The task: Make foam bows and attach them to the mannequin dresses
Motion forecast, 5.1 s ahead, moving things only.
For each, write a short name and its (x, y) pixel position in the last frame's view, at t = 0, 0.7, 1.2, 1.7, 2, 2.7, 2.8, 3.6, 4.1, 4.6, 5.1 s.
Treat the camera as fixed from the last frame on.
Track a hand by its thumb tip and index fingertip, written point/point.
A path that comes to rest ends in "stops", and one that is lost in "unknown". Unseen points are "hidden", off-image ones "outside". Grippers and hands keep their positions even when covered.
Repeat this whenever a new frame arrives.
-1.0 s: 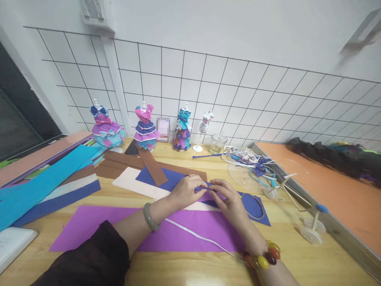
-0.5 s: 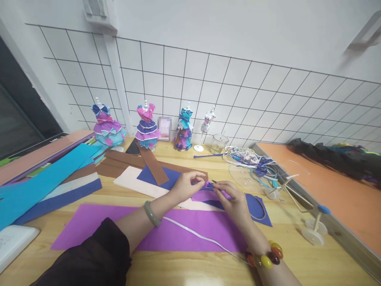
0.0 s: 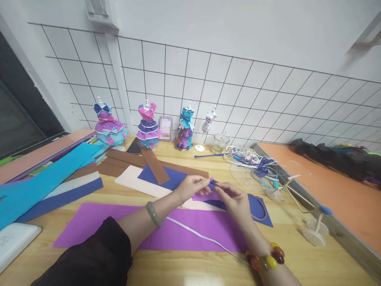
blue and purple pleated bow: (212, 184) (210, 187) (209, 192) (208, 191) (209, 190) (213, 182) (212, 182) (212, 182) (212, 181) stops
left hand: (210, 181)/(212, 187) (210, 192)/(211, 190) (207, 191)/(207, 192) (206, 192)/(208, 192) (208, 191)/(210, 191) (216, 187)/(216, 191) (216, 186)/(216, 191) (215, 188)/(216, 189) (213, 186)/(215, 189) (212, 186)/(213, 188) (209, 185)/(212, 186)
right hand: (216, 189)/(214, 186) (213, 192)/(208, 191) (212, 193)/(209, 193) (212, 193)/(209, 190) (213, 193)/(209, 193) (218, 190)/(216, 188) (217, 189)/(215, 189) (217, 189)/(214, 187) (216, 188)/(213, 186) (215, 190)/(211, 186) (215, 193)/(208, 185)

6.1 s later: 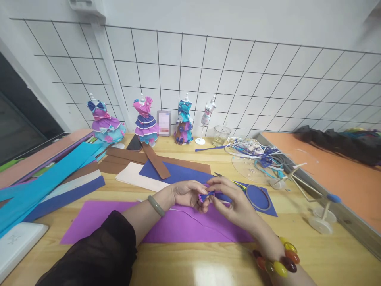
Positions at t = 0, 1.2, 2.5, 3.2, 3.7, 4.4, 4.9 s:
blue and purple pleated bow: (207, 195) (213, 189) (211, 187) (210, 187) (209, 186) (210, 181) (209, 179)
left hand: (207, 194)/(208, 200) (210, 186)/(212, 186) (209, 188)/(212, 188) (208, 187)/(210, 187) (208, 187)/(211, 186) (207, 182)/(211, 181) (207, 182)/(209, 182)
right hand: (215, 197)/(207, 193) (217, 189)/(213, 184) (213, 190)/(208, 184) (212, 190)/(209, 180) (215, 186)/(211, 188) (213, 188)/(211, 175) (217, 184)/(214, 181)

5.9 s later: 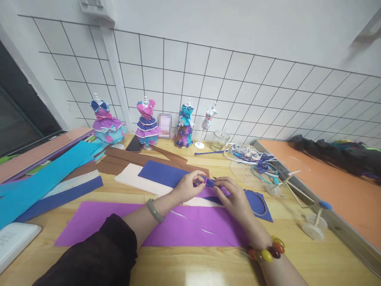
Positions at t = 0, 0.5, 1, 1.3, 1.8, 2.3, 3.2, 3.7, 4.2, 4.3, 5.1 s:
blue and purple pleated bow: (208, 183) (208, 182) (208, 183) (206, 186) (206, 184) (208, 190) (208, 191) (208, 192) (207, 190) (207, 191) (206, 187)
left hand: (206, 185)/(206, 177) (209, 186)/(208, 176) (208, 182)/(206, 174) (206, 182)/(206, 175) (205, 177)/(205, 172) (207, 192)/(211, 189) (206, 191)/(209, 188) (205, 191)/(208, 190) (205, 190)/(207, 190) (205, 190)/(207, 190) (206, 187)/(207, 188)

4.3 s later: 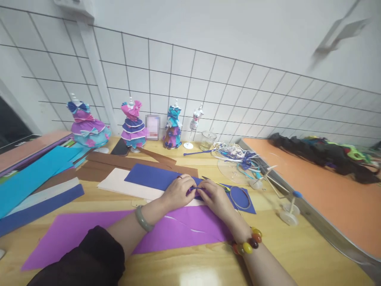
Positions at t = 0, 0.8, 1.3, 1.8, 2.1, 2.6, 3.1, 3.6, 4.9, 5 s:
blue and purple pleated bow: (195, 191) (194, 187) (194, 187) (193, 187) (192, 187) (192, 187) (189, 180) (189, 180) (186, 175) (186, 175)
left hand: (193, 190)/(195, 190) (194, 187)/(195, 188) (194, 187)/(196, 188) (194, 188)/(196, 189) (193, 187)/(196, 189) (192, 187)/(194, 189) (188, 182)/(189, 182) (188, 182)/(189, 182) (186, 178)/(187, 178) (186, 178)/(187, 178)
right hand: (200, 190)/(196, 191) (198, 189)/(195, 188) (199, 188)/(195, 188) (198, 189)/(195, 189) (198, 189)/(194, 188) (198, 190)/(193, 186) (210, 188)/(206, 181) (221, 215)/(214, 208) (224, 179)/(220, 177) (224, 181)/(220, 178)

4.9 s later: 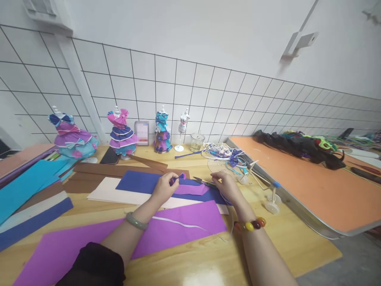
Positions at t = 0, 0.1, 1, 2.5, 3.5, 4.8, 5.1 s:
blue and purple pleated bow: (178, 178) (178, 178) (183, 184) (180, 174) (185, 177) (174, 174) (189, 183)
thin white ribbon: (179, 223) (179, 223) (179, 223) (179, 223) (179, 223) (179, 223) (187, 231)
short purple foam strip: (192, 190) (192, 190) (192, 190) (190, 209) (183, 197) (176, 195) (176, 195)
left hand: (178, 181)/(179, 181) (178, 181)/(179, 181) (182, 187)/(183, 188) (179, 177)/(180, 178) (184, 180)/(184, 182) (172, 176)/(174, 174) (187, 185)/(189, 187)
right hand: (214, 179)/(210, 176) (214, 180)/(210, 178) (213, 179)/(211, 183) (205, 196)/(196, 189) (199, 192)/(193, 180) (217, 217)/(216, 221) (222, 240)/(223, 251)

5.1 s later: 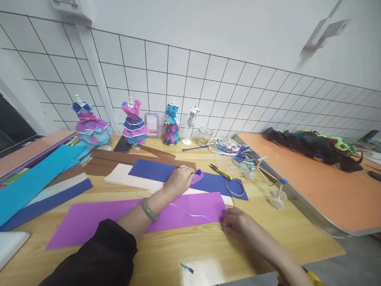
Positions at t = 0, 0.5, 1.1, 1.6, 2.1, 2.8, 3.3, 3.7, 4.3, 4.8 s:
blue and purple pleated bow: (196, 172) (198, 171) (191, 162) (185, 157) (181, 156) (201, 173) (198, 171) (200, 171) (205, 174) (206, 174)
thin white ribbon: (193, 214) (191, 189) (200, 178) (193, 171) (181, 181) (197, 185) (195, 186) (194, 188) (202, 184) (203, 184)
left hand: (194, 174)/(196, 176) (199, 174)/(196, 175) (191, 165)/(190, 167) (185, 159)/(184, 161) (180, 159)/(181, 160) (197, 177)/(199, 177) (197, 174)/(197, 174) (200, 175)/(198, 175) (203, 178)/(203, 177) (201, 178)/(204, 177)
right hand: (226, 225)/(226, 234) (207, 187)/(208, 191) (212, 185)/(208, 183) (214, 185)/(209, 176) (214, 181)/(212, 181) (204, 188)/(201, 187) (203, 186)/(201, 188) (203, 185)/(201, 186) (204, 180)/(205, 181) (205, 180)/(204, 180)

